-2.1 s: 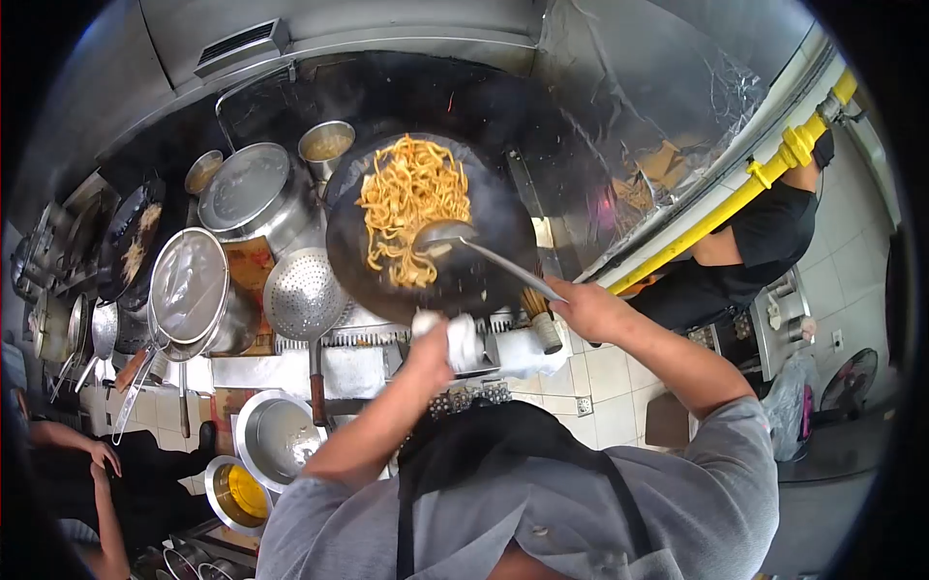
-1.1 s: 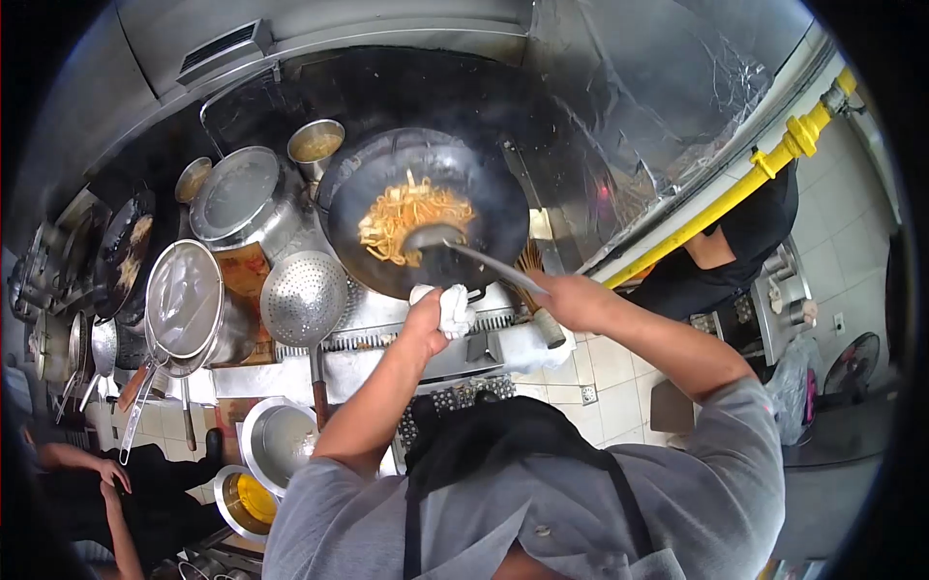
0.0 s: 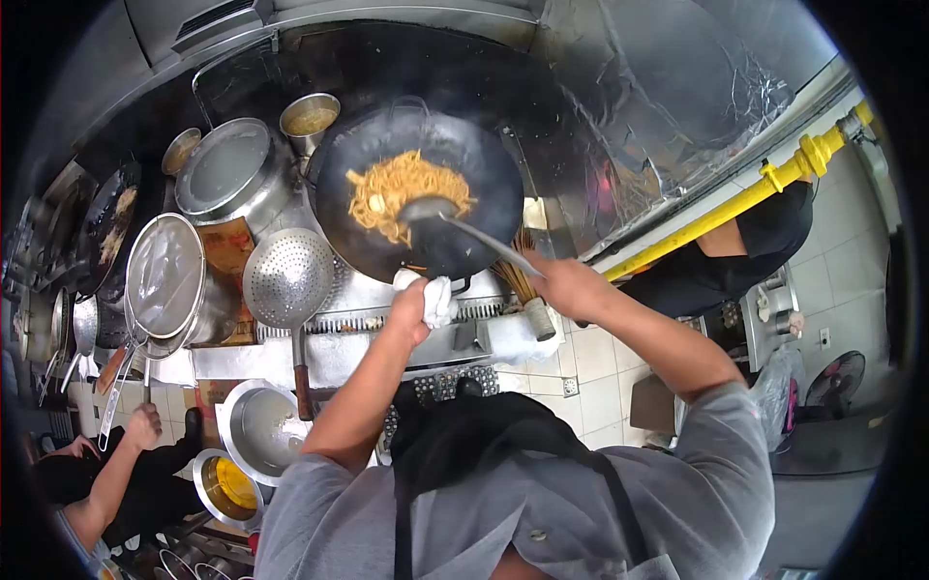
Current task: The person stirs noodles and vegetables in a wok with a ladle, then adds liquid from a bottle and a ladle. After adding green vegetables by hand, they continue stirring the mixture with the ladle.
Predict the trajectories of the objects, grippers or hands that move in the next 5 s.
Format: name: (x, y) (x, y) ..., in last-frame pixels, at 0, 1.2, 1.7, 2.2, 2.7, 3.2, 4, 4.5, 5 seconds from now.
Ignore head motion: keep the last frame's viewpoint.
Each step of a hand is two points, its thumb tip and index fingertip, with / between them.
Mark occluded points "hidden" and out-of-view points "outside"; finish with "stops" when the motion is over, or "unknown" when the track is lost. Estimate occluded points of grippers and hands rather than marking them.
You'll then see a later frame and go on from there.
long metal ladle with wooden handle: (482, 238) (442, 188) (464, 222) (486, 247) (469, 227) (463, 183) hidden hidden hidden
white cloth: (434, 299) (431, 278) (434, 289) (452, 329) (442, 309) (421, 280) outside outside outside
stir-fried noodles: (406, 193) (399, 196) (391, 204) (406, 183) (406, 194) stops
left hand: (432, 282)/(443, 283) (424, 253)/(435, 256) (423, 265)/(438, 263) (445, 304)/(457, 302) (441, 289)/(450, 289) (424, 251)/(433, 257) outside outside outside
right hand: (535, 281)/(530, 253) (466, 234)/(469, 211) (510, 277)/(509, 245) (540, 293)/(533, 260) (516, 278)/(514, 245) (512, 231)/(503, 204) outside outside outside

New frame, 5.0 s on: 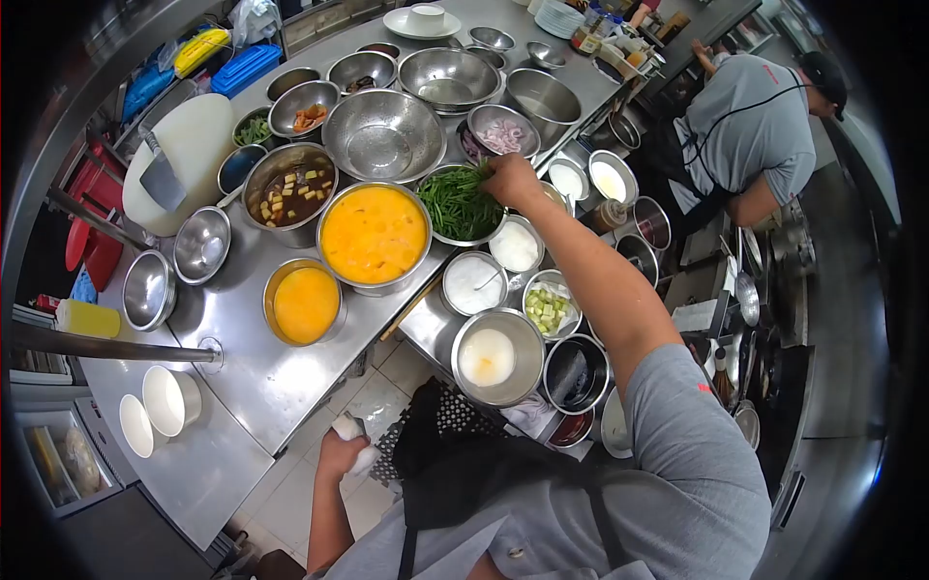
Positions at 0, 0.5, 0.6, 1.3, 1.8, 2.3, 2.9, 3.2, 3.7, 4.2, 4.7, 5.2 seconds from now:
white cloth: (356, 442) (351, 447) (349, 449) (416, 443) (578, 513) (633, 576) (635, 579) outside outside outside (615, 578) outside
handful of green vegetables: (476, 177) (475, 160) (473, 166) (667, 219) outside outside stops
stir-fried noodles: (659, 576) (659, 576) (659, 576) (659, 576) (659, 576) (659, 576) (661, 579) outside outside outside outside outside
left hand: (364, 438)/(357, 431) (360, 443)/(350, 435) (358, 444)/(349, 435) (430, 444)/(429, 429) (582, 521)/(584, 504) (646, 570)/(639, 579) outside outside (629, 578)/outside outside (625, 577)/outside outside
right hand: (486, 186)/(488, 177) (480, 161)/(485, 161) (479, 164)/(486, 164) (683, 228)/(681, 227) outside outside outside outside outside outside outside outside

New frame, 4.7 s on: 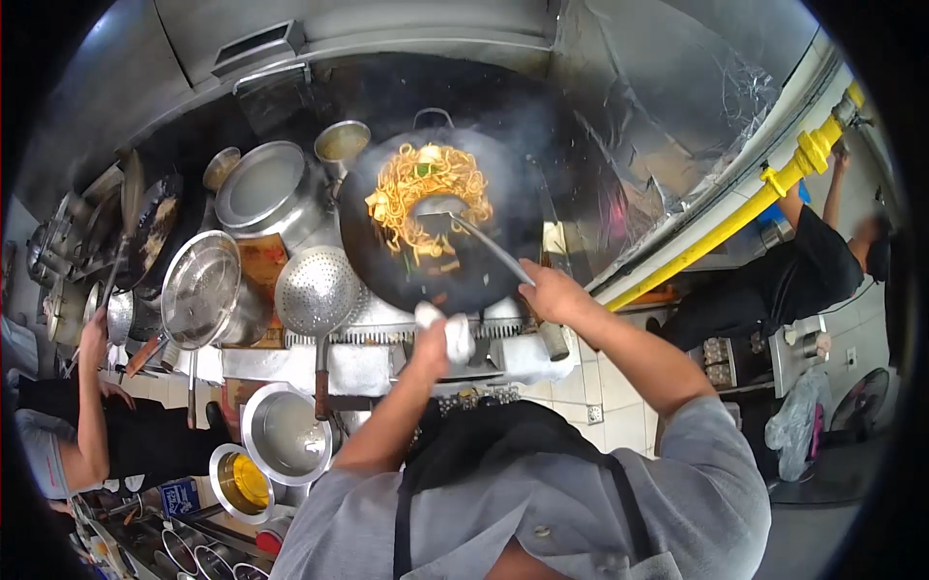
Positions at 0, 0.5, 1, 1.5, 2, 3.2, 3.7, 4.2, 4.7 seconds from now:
black wok: (441, 222) (436, 217) (435, 220) (439, 218) (434, 216) (438, 250) (431, 216) (426, 212) (434, 222)
long metal ladle with wooden handle: (491, 246) (497, 267) (500, 273) (507, 275) (536, 287) (499, 265) (488, 202) (459, 223) (480, 258)
white cloth: (454, 336) (451, 308) (451, 312) (455, 311) (446, 298) (464, 364) (444, 309) (435, 293) (448, 305)
stir-fried noodles: (427, 196) (429, 222) (423, 223) (429, 227) (419, 225) (421, 201) (411, 225) (419, 215) (427, 237)
left hand: (446, 317)/(455, 315) (449, 288)/(461, 292) (448, 286)/(458, 290) (456, 286)/(462, 291) (440, 272)/(453, 275) (457, 335)/(470, 335) (436, 285)/(451, 289) (430, 271)/(446, 277) (451, 288)/(457, 289)
right hand: (526, 284)/(525, 266) (533, 301)/(530, 282) (537, 308)/(533, 290) (543, 312)/(539, 293) (583, 329)/(578, 299) (544, 303)/(538, 269) (533, 250)/(529, 220) (492, 255)/(492, 231) (521, 297)/(516, 274)

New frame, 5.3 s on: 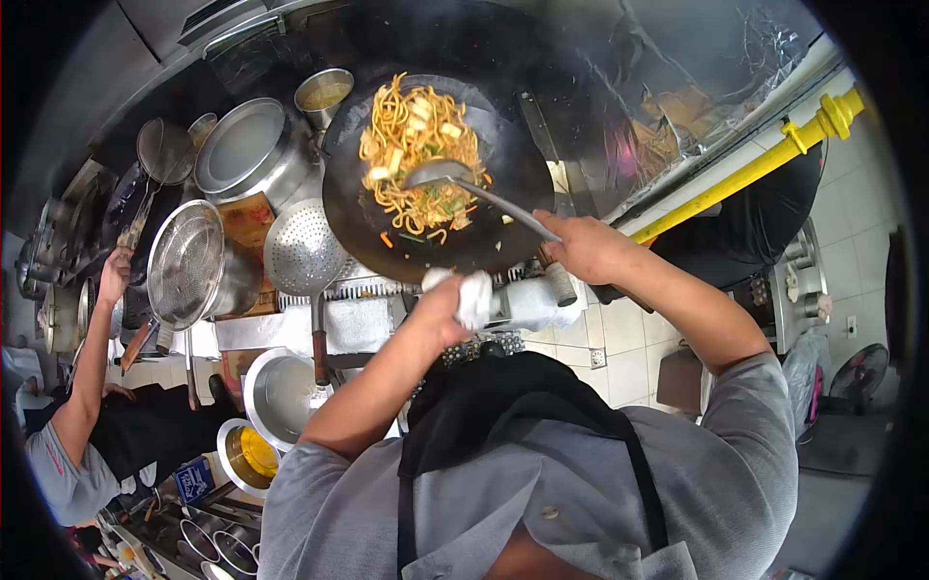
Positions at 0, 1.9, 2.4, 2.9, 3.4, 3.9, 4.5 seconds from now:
black wok: (437, 188) (456, 241) (427, 249) stops
long metal ladle with wooden handle: (501, 204) (529, 282) (575, 261) (548, 280) (412, 384) (268, 489) (263, 497)
white cloth: (470, 297) (470, 372) (517, 360) (520, 352) (418, 510) outside outside
stir-fried noodles: (418, 157) (434, 232) stops
left hand: (468, 270)/(478, 267) (466, 352)/(477, 357) (512, 363)/(512, 353) (515, 359)/(517, 350) (415, 512)/(417, 491) outside/(348, 571) outside/(336, 571)
right hand: (551, 244)/(543, 211) (569, 326)/(558, 307) (623, 357)/(608, 322) (597, 348)/(578, 324) (500, 439)/(479, 416) (289, 493)/(289, 490) (279, 497)/(280, 494)

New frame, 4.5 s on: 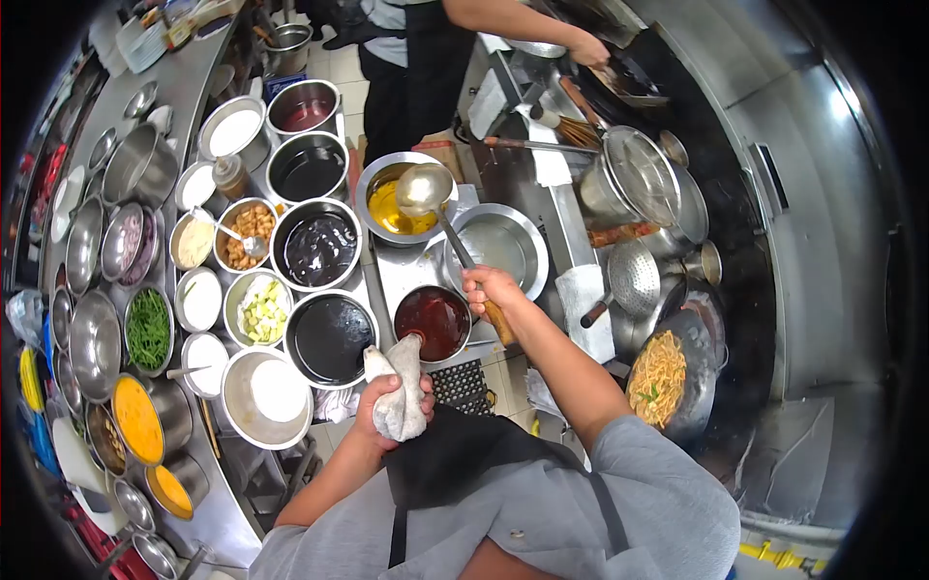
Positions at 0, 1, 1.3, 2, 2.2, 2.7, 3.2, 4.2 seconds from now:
black wok: (674, 377) (670, 400) (692, 370) (695, 359) (694, 373) (689, 371) (687, 378) (694, 374)
long metal ladle with wooden handle: (457, 246) (710, 461) (712, 430) (702, 404) (702, 441) (703, 451) (703, 431) (705, 439)
white cloth: (398, 391) (624, 451) (659, 416) (665, 392) (675, 417) (660, 411) (653, 425) (674, 408)
stir-fried noodles: (658, 378) (658, 378) (658, 378) (705, 365) (704, 374) (711, 374) (712, 364) (704, 371)
left hand: (391, 379)/(423, 370) (635, 437)/(635, 446) (668, 405)/(669, 414) (673, 384)/(678, 394) (686, 404)/(691, 414) (668, 404)/(670, 410) (667, 412)/(670, 418) (681, 401)/(685, 408)
right hand: (466, 272)/(467, 272) (688, 494)/(694, 481) (694, 452)/(698, 444) (689, 439)/(700, 426) (690, 483)/(701, 465) (689, 493)/(702, 475) (692, 467)/(702, 450) (694, 478)/(703, 460)

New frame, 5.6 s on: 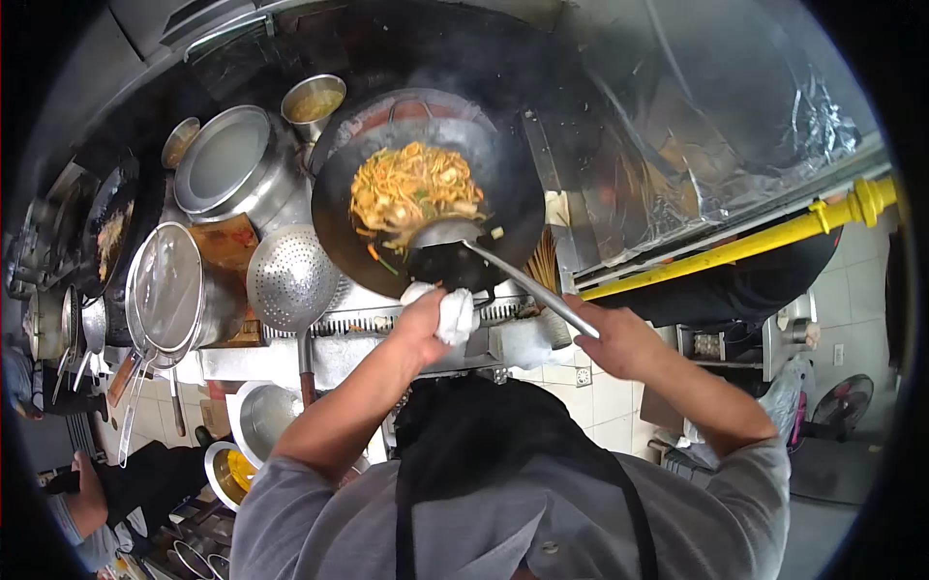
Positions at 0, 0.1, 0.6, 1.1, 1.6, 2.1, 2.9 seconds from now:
black wok: (428, 210) (432, 211) (437, 203) (441, 230) (441, 214) (422, 241) (526, 423)
long metal ladle with wooden handle: (515, 275) (502, 260) (491, 243) (509, 228) (509, 257) (503, 307) (609, 521)
white cloth: (453, 315) (451, 315) (453, 322) (463, 369) (438, 355) (403, 376) (430, 527)
stir-fried noodles: (414, 190) (417, 201) (421, 196) (419, 187) (417, 204) (405, 228) (572, 482)
left hand: (450, 283)/(461, 285) (449, 284)/(461, 287) (447, 309)/(460, 309) (455, 332)/(464, 331) (432, 336)/(432, 329) (403, 353)/(409, 351) (443, 515)/(452, 507)
right hand: (577, 336)/(566, 290) (567, 316)/(553, 273) (551, 303)/(538, 262) (565, 298)/(562, 256) (526, 285)/(525, 280) (531, 378)/(522, 353) (618, 556)/(604, 544)

